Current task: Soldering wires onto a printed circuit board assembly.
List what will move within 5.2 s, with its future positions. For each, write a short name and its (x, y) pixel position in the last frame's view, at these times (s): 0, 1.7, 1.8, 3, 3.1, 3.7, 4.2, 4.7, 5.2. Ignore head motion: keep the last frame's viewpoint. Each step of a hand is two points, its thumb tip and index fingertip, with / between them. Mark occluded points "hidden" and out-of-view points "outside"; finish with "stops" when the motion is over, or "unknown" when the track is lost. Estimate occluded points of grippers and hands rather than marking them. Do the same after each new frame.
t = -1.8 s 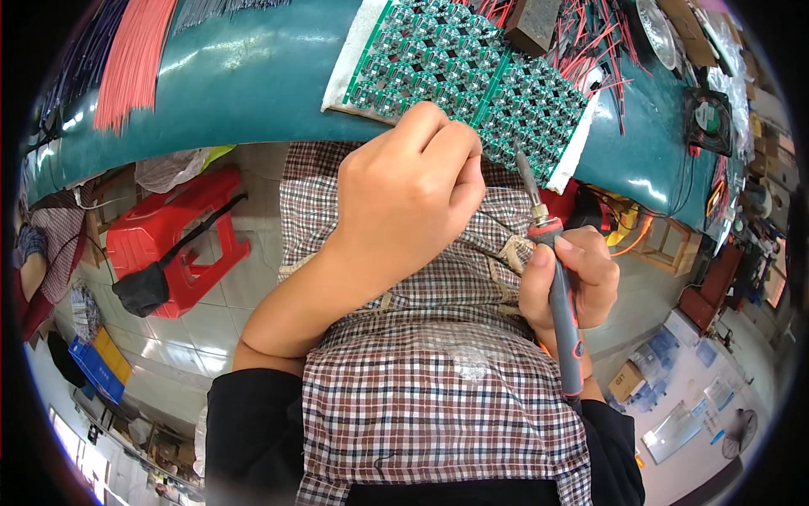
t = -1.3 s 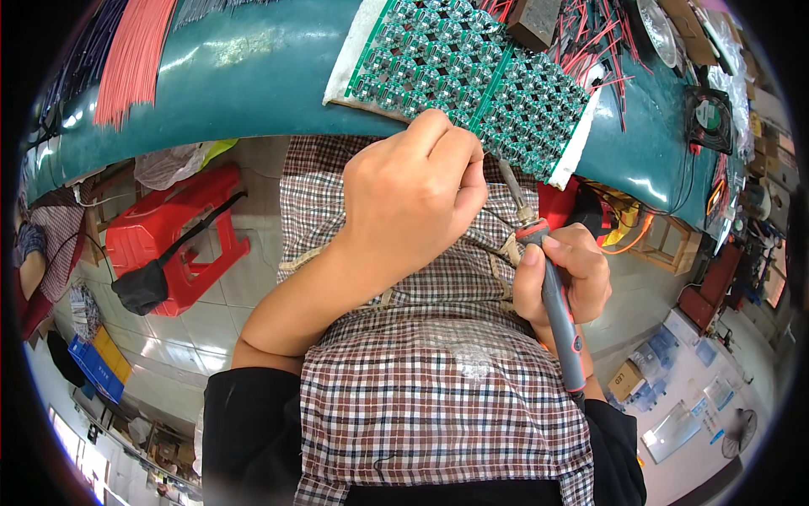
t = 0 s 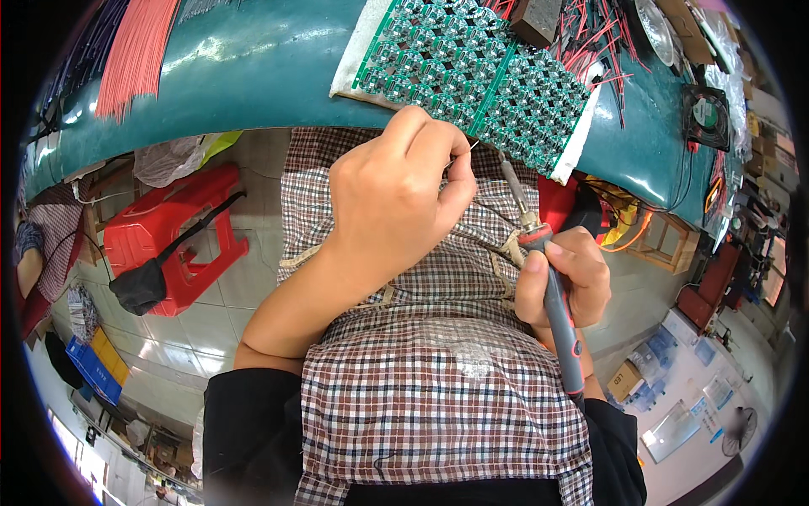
grey and red soldering iron: (550, 278) (543, 249) (543, 249) (561, 239) (560, 239) (545, 239) (569, 234) (566, 223) (559, 220)
thin solder wire: (473, 145) (488, 134) (488, 135) (492, 116) (492, 116) (492, 116) hidden hidden hidden
left hand: (456, 162)/(452, 160) (474, 147)/(473, 142) (472, 148)/(470, 143) (476, 127)/(469, 125) unknown
right hand: (522, 251)/(555, 247) (509, 215)/(540, 210) (509, 215)/(540, 210) (532, 203)/(562, 203) (529, 202)/(559, 202) (512, 204)/(543, 198) (539, 197)/(571, 196) (534, 185)/(566, 185) (522, 188)/(556, 183)

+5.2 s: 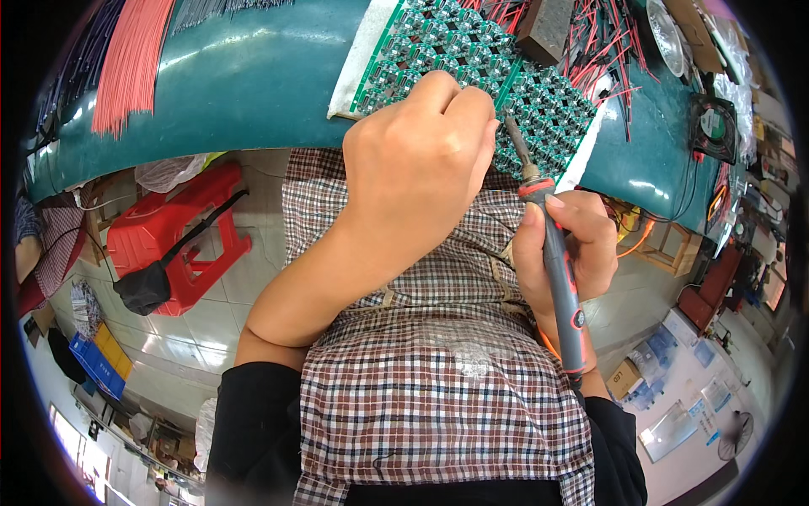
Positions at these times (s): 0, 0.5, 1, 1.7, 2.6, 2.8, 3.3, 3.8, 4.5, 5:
grey and red soldering iron: (552, 240) (576, 235) (570, 227) (590, 223) (574, 207) (571, 205) (591, 216) (573, 198) (560, 201) (586, 208)
left hand: (479, 124)/(472, 122) (489, 109)/(473, 110) (486, 107)/(483, 105) (486, 103)/(482, 102) (496, 87)/(494, 84) (498, 88)/(496, 85) (475, 79)/(480, 73) (479, 77)/(467, 80) (483, 79)/(474, 77) (482, 82)/(474, 81)
right hand: (517, 206)/(551, 204) (543, 193)/(575, 193) (535, 188)/(569, 188) (552, 185)/(590, 184) (539, 168)/(572, 169) (536, 163)/(570, 165) (556, 175)/(592, 176) (530, 157)/(569, 155) (516, 161)/(554, 156) (543, 167)/(583, 167)

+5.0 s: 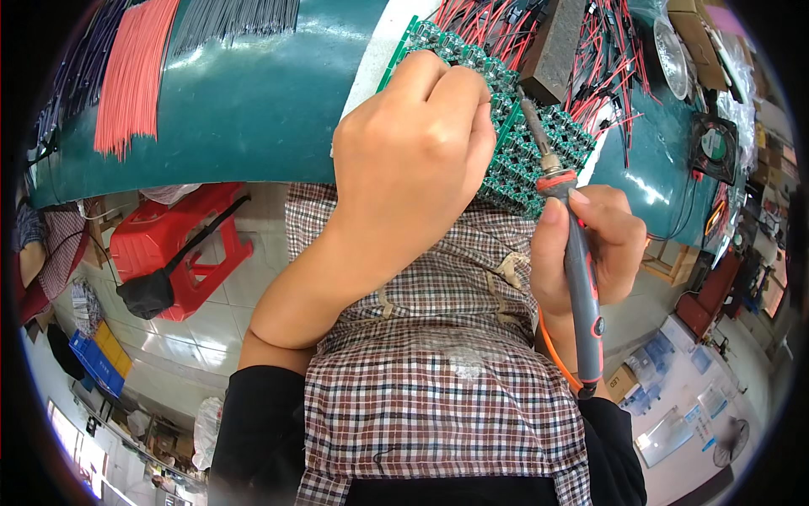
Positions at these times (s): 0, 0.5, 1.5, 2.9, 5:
grey and red soldering iron: (573, 238) (554, 250) (561, 264) (540, 284) (527, 287)
thin solder wire: hidden (480, 118) hidden (464, 153) hidden
left hand: (478, 111)/(470, 111) (455, 128)/(454, 130) (448, 139)/(451, 137) (445, 161)/(441, 162) unknown
right hand: (534, 196)/(572, 199) (518, 215)/(552, 216) (527, 232)/(562, 236) (505, 247)/(541, 250) (502, 254)/(529, 258)

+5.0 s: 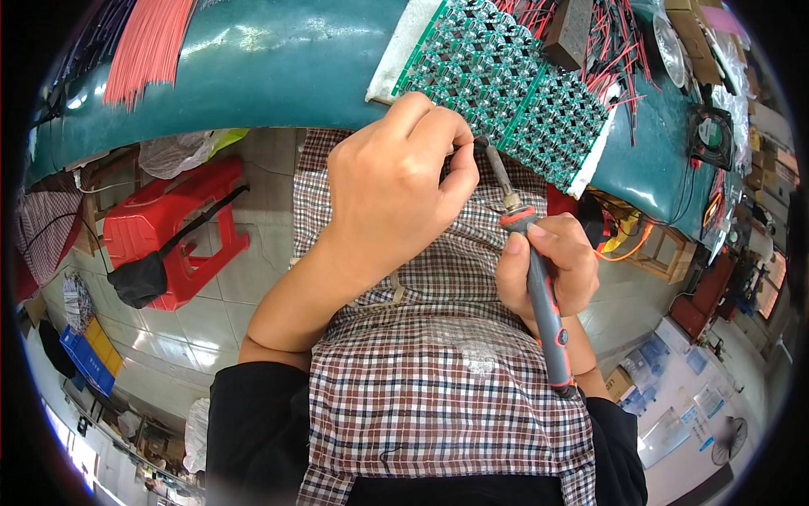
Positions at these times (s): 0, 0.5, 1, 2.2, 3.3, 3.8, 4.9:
grey and red soldering iron: (533, 263) (524, 261) (532, 266) hidden (578, 262) (600, 197) (629, 208)
thin solder wire: hidden (480, 141) (447, 142) (457, 132) (431, 116) (409, 74) (422, 90)

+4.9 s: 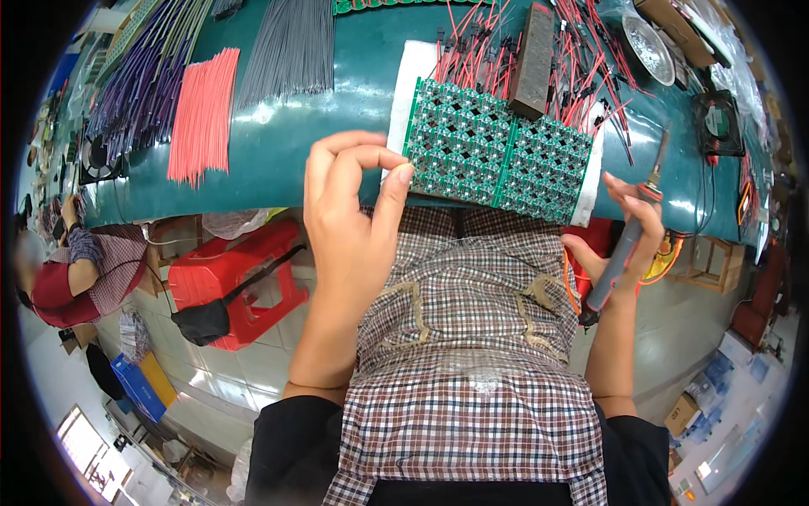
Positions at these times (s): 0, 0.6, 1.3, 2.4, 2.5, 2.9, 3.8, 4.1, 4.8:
grey and red soldering iron: (633, 228) (590, 239) (565, 281) (527, 279) (528, 279) (528, 278) (541, 278) (532, 280) (559, 264)
thin solder wire: (408, 164) (509, 260) (437, 193) (449, 188) (449, 188) (454, 188) (458, 179) (462, 177) (459, 158)
left hand: (400, 164)/(385, 162) (495, 268)/(488, 257) (447, 190)/(436, 193) (453, 181)/(445, 184) (453, 181)/(445, 184) (456, 184)/(447, 184) (446, 187)/(438, 188) (450, 184)/(444, 184) (452, 171)/(443, 172)
right hand: (560, 232)/(623, 196) (513, 263)/(573, 216) (530, 273)/(548, 247) (498, 258)/(522, 252) (498, 258)/(521, 252) (496, 255)/(519, 250) (506, 254)/(539, 254) (497, 253)/(526, 251) (523, 238)/(561, 235)

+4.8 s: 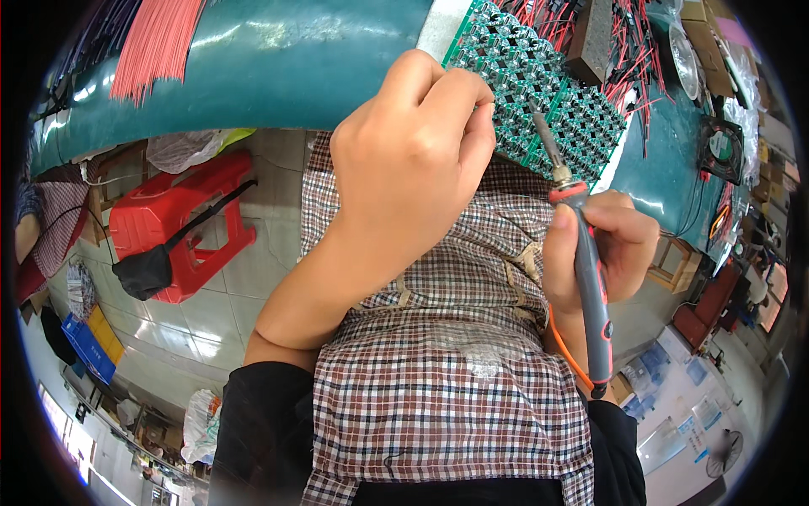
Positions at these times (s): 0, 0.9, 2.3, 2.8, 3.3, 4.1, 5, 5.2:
grey and red soldering iron: (583, 243) (552, 233) (568, 215) (607, 208) (581, 220) (569, 215) (574, 204) (588, 210)
thin solder wire: (493, 101) (503, 105) hidden hidden hidden hidden (503, 77) (504, 75)
left hand: (479, 114)/(472, 112) (483, 116)/(477, 115) (489, 93)/(488, 89) (494, 75)/(493, 70) (484, 86)/(484, 85) (488, 89)/(485, 85) (481, 84)/(481, 80) (483, 81)/(483, 77)
right hand: (546, 206)/(591, 213) (514, 194)/(552, 197) (527, 176)/(566, 176) (572, 164)/(611, 180) (543, 177)/(586, 185) (531, 172)/(566, 171) (535, 157)/(571, 159) (544, 169)/(586, 174)

